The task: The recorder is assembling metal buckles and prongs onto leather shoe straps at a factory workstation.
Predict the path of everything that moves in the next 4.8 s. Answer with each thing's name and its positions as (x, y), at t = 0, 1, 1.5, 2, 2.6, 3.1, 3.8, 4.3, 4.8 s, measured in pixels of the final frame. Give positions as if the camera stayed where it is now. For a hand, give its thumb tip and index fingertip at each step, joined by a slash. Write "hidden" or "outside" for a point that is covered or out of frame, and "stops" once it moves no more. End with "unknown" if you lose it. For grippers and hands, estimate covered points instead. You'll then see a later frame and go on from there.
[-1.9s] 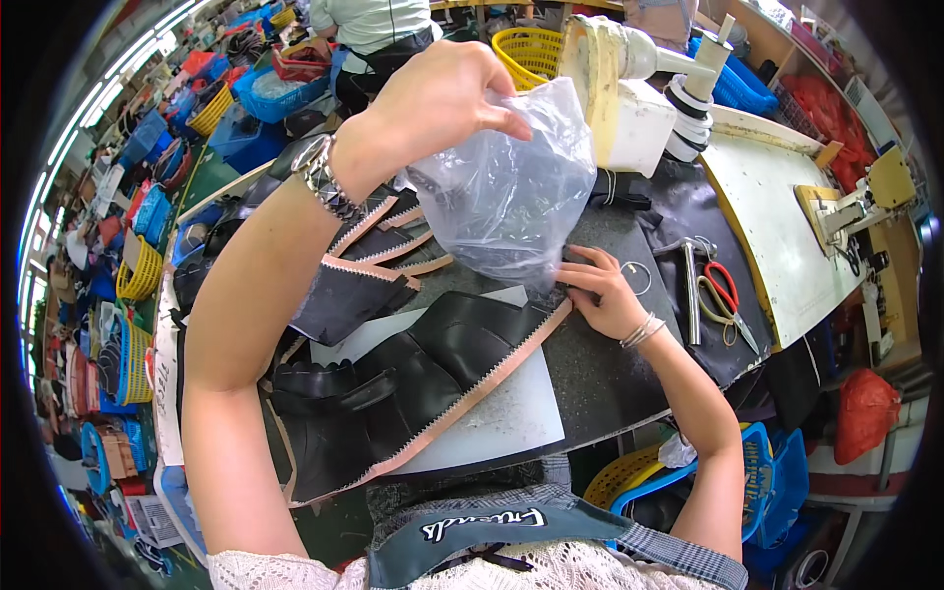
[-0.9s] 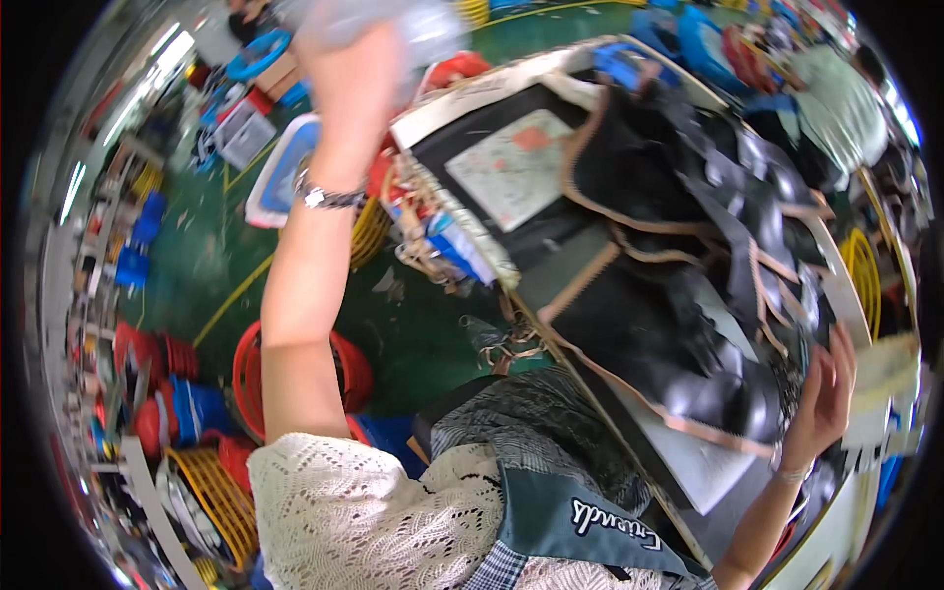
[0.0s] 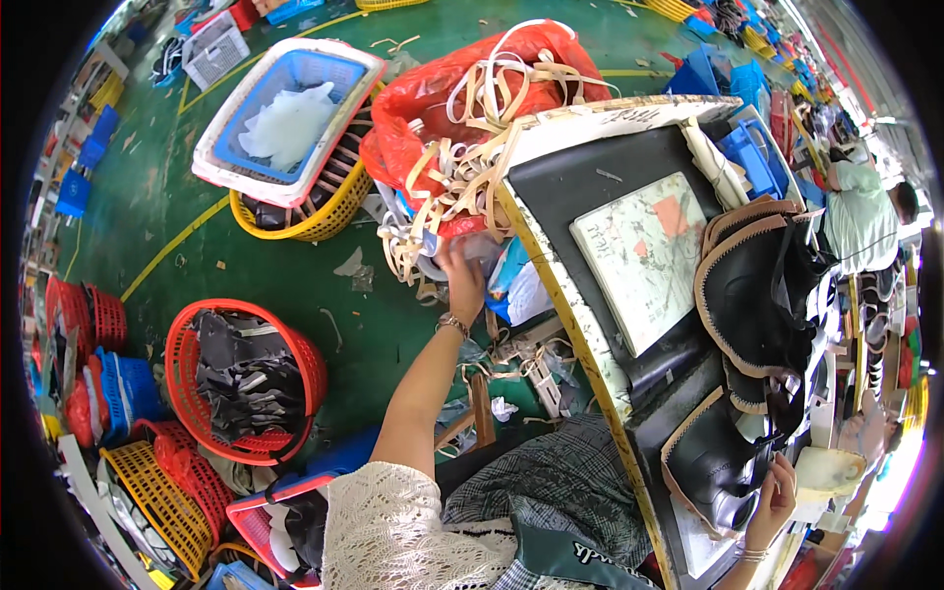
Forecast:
blue-handled snips: hidden (790, 461) (790, 461) (797, 480) (775, 526) (781, 523) (782, 519) (774, 537) (772, 549)
dark metal buckle: hidden hidden hidden hidden (753, 461) (765, 502) (770, 500) (771, 512) (768, 520)
left hand: (466, 264)/(451, 236) (438, 278)/(451, 269) (701, 560)/(716, 527) (732, 487)/(739, 500) (763, 462)/(769, 461) (776, 503)/(773, 501) (778, 504)/(777, 501) (780, 515)/(776, 514) (775, 524)/(769, 522)
right hand: (773, 476)/(773, 466) (745, 550)/(747, 547) (760, 490)/(762, 489) (783, 476)/(787, 477) (761, 523)/(759, 521) (773, 515)/(778, 509) (767, 518)/(787, 509) (767, 520)/(787, 512) (767, 527)/(784, 522)

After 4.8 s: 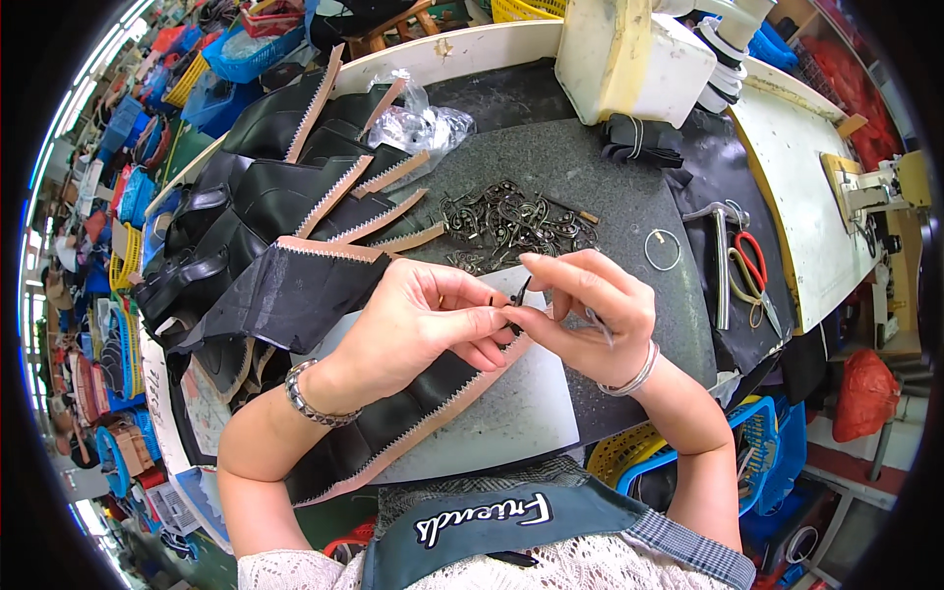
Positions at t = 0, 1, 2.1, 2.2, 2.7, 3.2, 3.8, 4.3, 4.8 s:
blue-handled snips: (593, 316) (614, 303) (666, 293) (668, 206) (614, 259) (607, 256) (648, 252) (608, 264) (664, 287)
dark metal buckle: (516, 299) (538, 294) (618, 282) (641, 186) (591, 184) stops
dark metal buckle: hidden hidden hidden hidden hidden hidden (591, 241) (579, 260) (588, 269)
left hand: (501, 314)/(510, 309) (525, 307)/(526, 301) (559, 268)/(566, 252) (564, 237)/(574, 214) (562, 249)/(566, 238) (524, 228)/(528, 227) (580, 251)/(575, 243) (573, 278)/(576, 263) (570, 278)/(579, 267)
right hand: (520, 315)/(531, 269) (567, 320)/(555, 282) (633, 270)/(627, 263) (646, 209)/(647, 202) (587, 263)/(587, 246) (586, 267)/(589, 247) (630, 272)/(637, 248) (615, 289)/(620, 262) (594, 286)/(622, 220)

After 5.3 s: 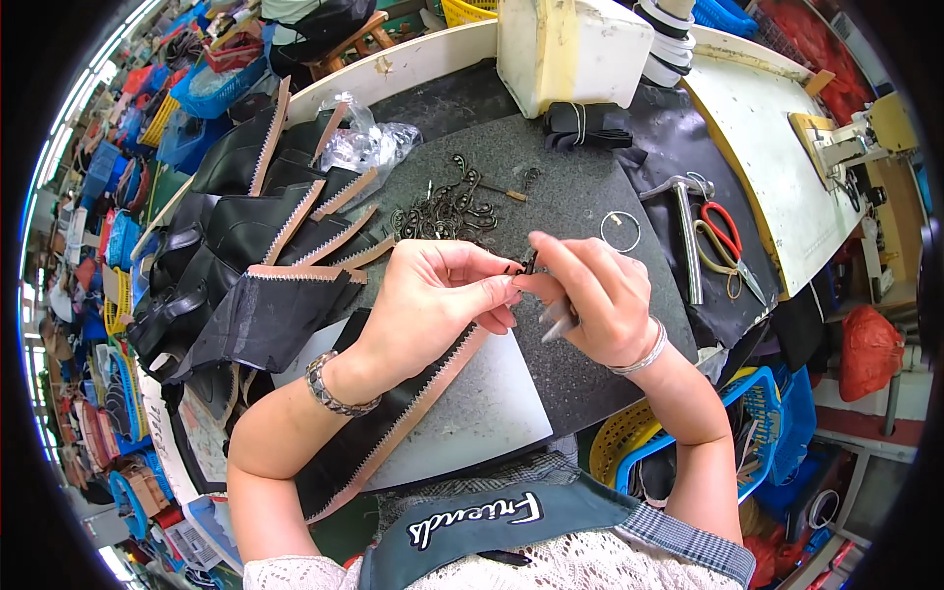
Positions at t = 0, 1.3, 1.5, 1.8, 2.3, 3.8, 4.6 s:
blue-handled snips: (562, 320) (583, 325) (591, 285) (578, 183) (571, 247) (587, 290) (579, 299)
dark metal buckle: (527, 267) (525, 283) (539, 269) (557, 176) hidden (571, 160) (571, 160)
dark metal buckle: (459, 161) (459, 161) (459, 161) (467, 160) (494, 210) (527, 263) (527, 312)
left hand: (510, 280)/(518, 275) (526, 277)/(525, 288) (535, 250)/(538, 261) (477, 170)/(468, 151) (482, 211)/(496, 205) (506, 272)/(511, 267) (521, 328)/(513, 306)
right hand: (535, 282)/(539, 240) (548, 296)/(532, 266) (552, 255)/(551, 246) (560, 185)/(564, 172) (530, 247)/(531, 229) (530, 272)/(536, 228) (524, 349)/(509, 293)

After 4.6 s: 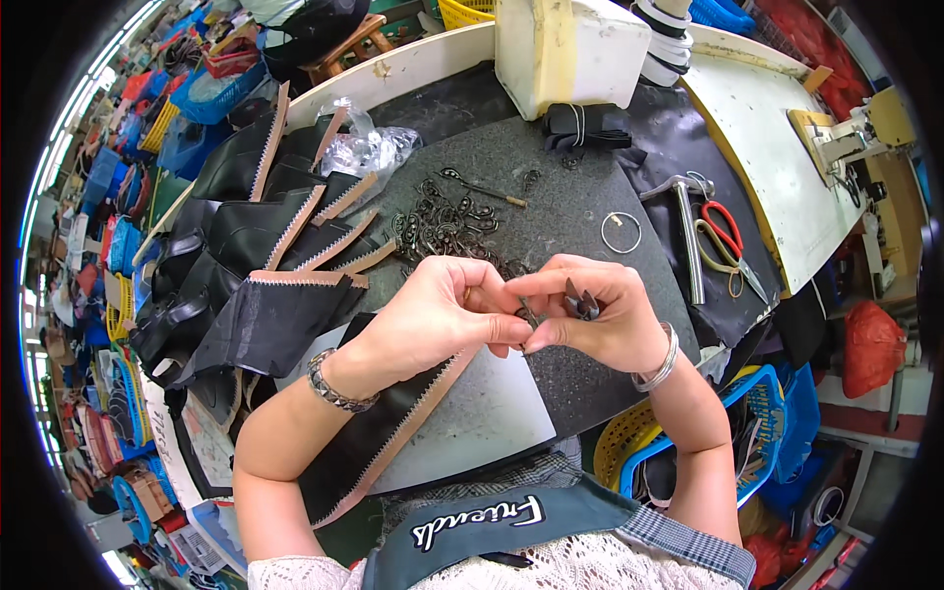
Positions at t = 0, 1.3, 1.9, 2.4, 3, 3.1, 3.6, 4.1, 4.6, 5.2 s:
blue-handled snips: (581, 301) (598, 171) (537, 224) (535, 247) (550, 278) (598, 249) (603, 279) (594, 285) (587, 340) (599, 195)
dark metal buckle: (528, 314) (550, 189) hidden hidden hidden hidden hidden hidden hidden hidden
dark metal buckle: hidden hidden (506, 220) (504, 235) (511, 246) (510, 252) (527, 259) (519, 262) (529, 304) (557, 176)
left hand: (524, 330)/(515, 309) (439, 174)/(456, 158) (495, 228)/(503, 216) (495, 250)/(502, 234) (497, 258)/(508, 242) (496, 260)/(505, 253) (519, 269)/(530, 251) (507, 261)/(519, 254) (526, 291)/(534, 292) (524, 275)/(523, 271)
right hand: (527, 351)/(511, 295) (553, 182)/(560, 180) (543, 239)/(548, 208) (544, 261)/(544, 222) (531, 274)/(515, 242) (524, 270)/(554, 201) (539, 253)/(547, 242) (526, 292)/(539, 226) (539, 306)/(537, 280) (569, 181)/(567, 169)

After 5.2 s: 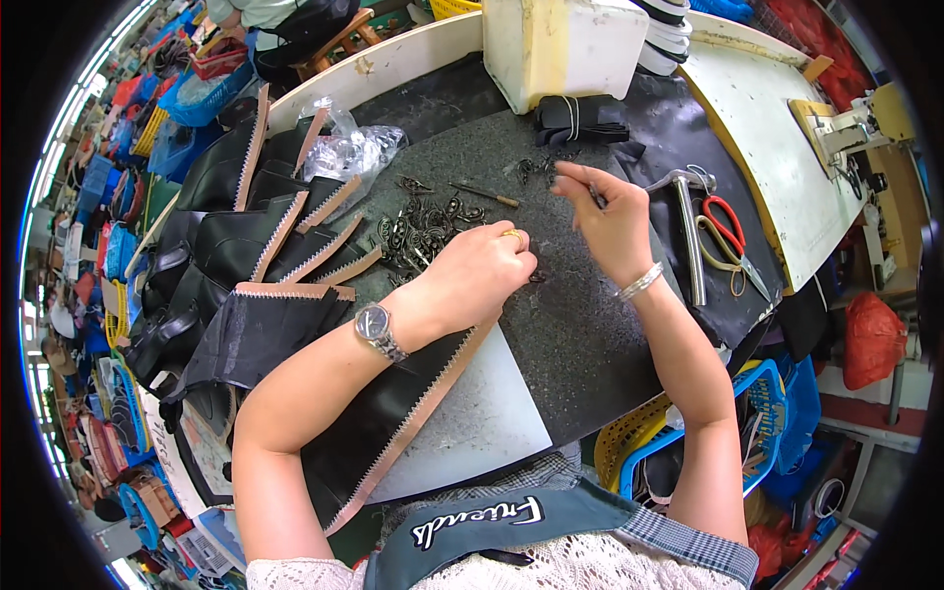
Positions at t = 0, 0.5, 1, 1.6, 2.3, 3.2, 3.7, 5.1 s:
blue-handled snips: (594, 193) (602, 272) (584, 300) (535, 285) (599, 315) (599, 322) (606, 233) (576, 258)
dark metal buckle: (534, 274) (543, 308) (502, 275) (506, 277) (526, 299) (521, 309) (545, 230) hidden
left hand: (517, 279)/(516, 274) (541, 328)/(548, 283) (510, 301)/(500, 237) (501, 290)/(506, 281) (506, 321)/(516, 312) (508, 311)/(521, 304) (484, 242)/(476, 208) (482, 280)/(488, 271)
right hand: (562, 179)/(561, 166) (533, 281)/(525, 274) (524, 300)/(514, 265) (547, 300)/(553, 270) (535, 311)/(534, 265) (527, 341)/(513, 276) (553, 221)/(557, 215) (547, 274)/(544, 237)

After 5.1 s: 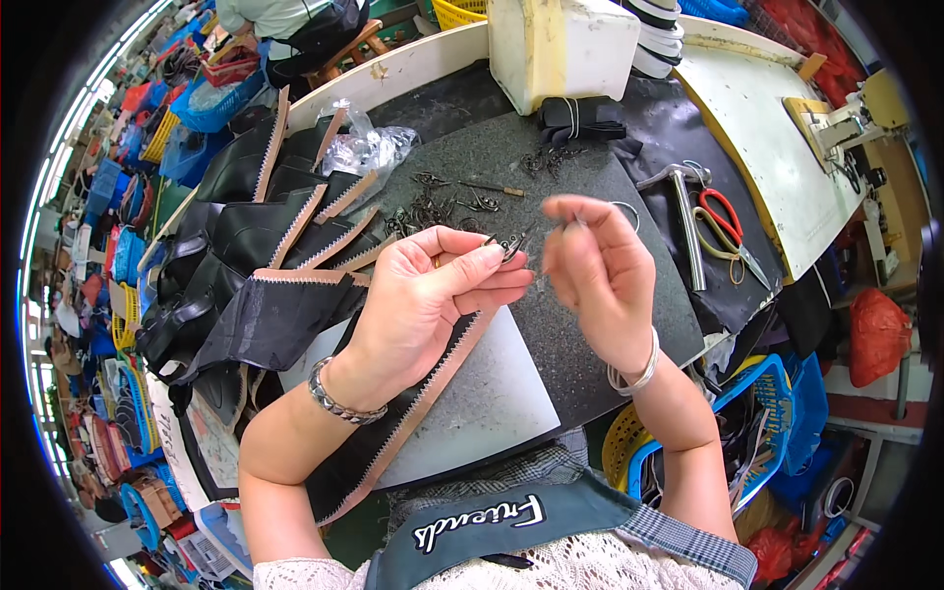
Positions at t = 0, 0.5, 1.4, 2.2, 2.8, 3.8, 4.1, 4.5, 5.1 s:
blue-handled snips: (575, 229) (574, 290) (594, 305) (592, 230) hidden (609, 221) (596, 277) (574, 285) (576, 307)
dark metal buckle: (507, 246) (517, 252) (533, 287) (534, 231) hidden hidden hidden hidden hidden
dark metal buckle: hidden hidden hidden hidden (482, 199) (518, 244) (523, 252) (506, 251) (506, 303)
left hand: (490, 249)/(496, 244) (501, 252)/(503, 242) (519, 288)/(527, 288) (524, 236)/(522, 236) (477, 197)/(478, 182) (501, 253)/(501, 244) (507, 264)/(508, 257) (492, 233)/(508, 209) (514, 290)/(521, 286)
right hand: (549, 243)/(546, 211) (530, 249)/(537, 229) (536, 312)/(538, 261) (546, 219)/(555, 221) (562, 200)/(569, 189) (545, 245)/(545, 196) (530, 262)/(539, 219) (513, 273)/(524, 246) (546, 308)/(523, 261)

